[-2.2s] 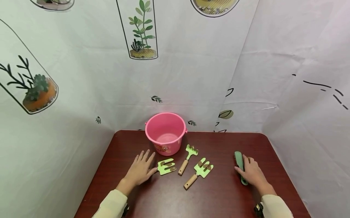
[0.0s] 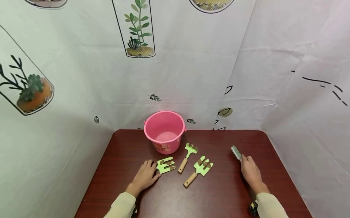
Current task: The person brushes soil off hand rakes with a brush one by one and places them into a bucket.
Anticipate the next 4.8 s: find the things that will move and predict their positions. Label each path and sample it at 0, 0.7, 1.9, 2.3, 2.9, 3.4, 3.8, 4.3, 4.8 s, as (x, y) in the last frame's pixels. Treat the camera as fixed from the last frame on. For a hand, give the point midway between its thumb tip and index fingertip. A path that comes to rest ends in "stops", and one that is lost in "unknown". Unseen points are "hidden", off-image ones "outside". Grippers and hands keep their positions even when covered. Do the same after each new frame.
pale green cleaning brush: (241, 159) (241, 160) (242, 159) (241, 158) (241, 156) (241, 155) (240, 153) (237, 151) (233, 148)
green three-pronged hand rake with wooden handle: (158, 167) (158, 167) (158, 165) (159, 164) (163, 162) (166, 156) (168, 151) (170, 148) (174, 145)
left hand: (155, 171) (152, 172) (151, 169) (154, 166) (158, 163) (160, 157) (161, 153) (165, 150) (168, 147)
right hand: (242, 160) (243, 160) (243, 160) (243, 160) (243, 158) (242, 158) (241, 155) (237, 153) (233, 150)

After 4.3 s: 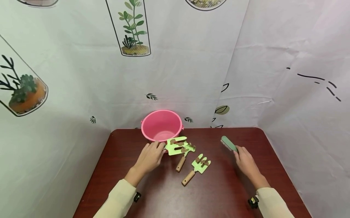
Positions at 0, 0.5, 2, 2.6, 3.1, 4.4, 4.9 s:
pale green cleaning brush: (235, 148) (231, 145) (215, 137) (209, 137) (205, 137) (207, 135) (209, 134)
green three-pronged hand rake with wooden handle: (167, 147) (171, 144) (182, 135) (186, 134) stops
left hand: (162, 149) (166, 145) (176, 138) (180, 137) (182, 134) stops
right hand: (235, 150) (230, 147) (214, 138) (206, 138) (203, 139) (206, 136) (208, 135)

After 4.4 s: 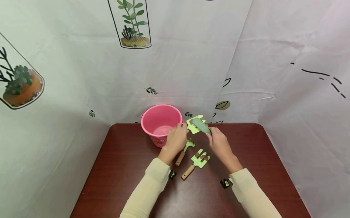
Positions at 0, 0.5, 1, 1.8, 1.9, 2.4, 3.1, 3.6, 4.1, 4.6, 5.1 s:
pale green cleaning brush: (208, 131) (210, 130) (213, 128) (215, 129) (212, 130) (204, 133) (206, 132) (209, 129) (211, 128) (212, 128) (218, 127)
right hand: (206, 132) (209, 131) (212, 130) (213, 130) (211, 131) (202, 135) (205, 133) (209, 132) (210, 131) (211, 130) (217, 129)

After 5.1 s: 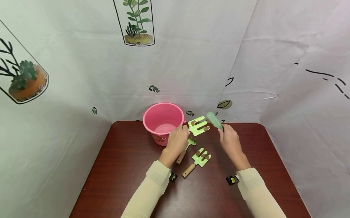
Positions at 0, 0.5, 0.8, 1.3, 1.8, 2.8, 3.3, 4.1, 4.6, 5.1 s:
pale green cleaning brush: (220, 126) (221, 127) (217, 129) (209, 132) (205, 134) (212, 130) (215, 129) (221, 126) (216, 131) (207, 134)
right hand: (219, 128) (220, 130) (216, 132) (208, 134) (203, 137) (212, 132) (215, 132) (221, 129) (215, 133) (206, 136)

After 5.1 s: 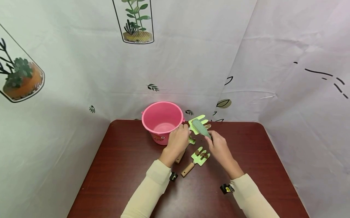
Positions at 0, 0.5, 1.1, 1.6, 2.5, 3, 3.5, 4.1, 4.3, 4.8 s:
pale green cleaning brush: (206, 133) (211, 132) (213, 130) (218, 127) (207, 131) (206, 133) (208, 131) (213, 129) (217, 127) (214, 130)
right hand: (205, 136) (210, 134) (213, 133) (218, 131) (205, 133) (205, 135) (208, 134) (213, 131) (216, 130) (213, 132)

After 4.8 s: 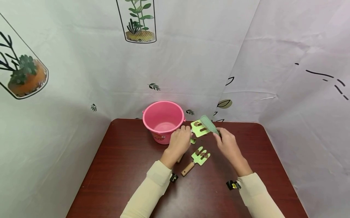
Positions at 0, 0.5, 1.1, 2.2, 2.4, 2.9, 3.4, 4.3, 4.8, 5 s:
pale green cleaning brush: (214, 130) (209, 133) (210, 131) (214, 129) (215, 129) (221, 127) (215, 130) (213, 132) (215, 131) (216, 130)
right hand: (214, 132) (209, 136) (210, 134) (215, 132) (216, 132) (221, 130) (215, 133) (213, 135) (215, 133) (216, 132)

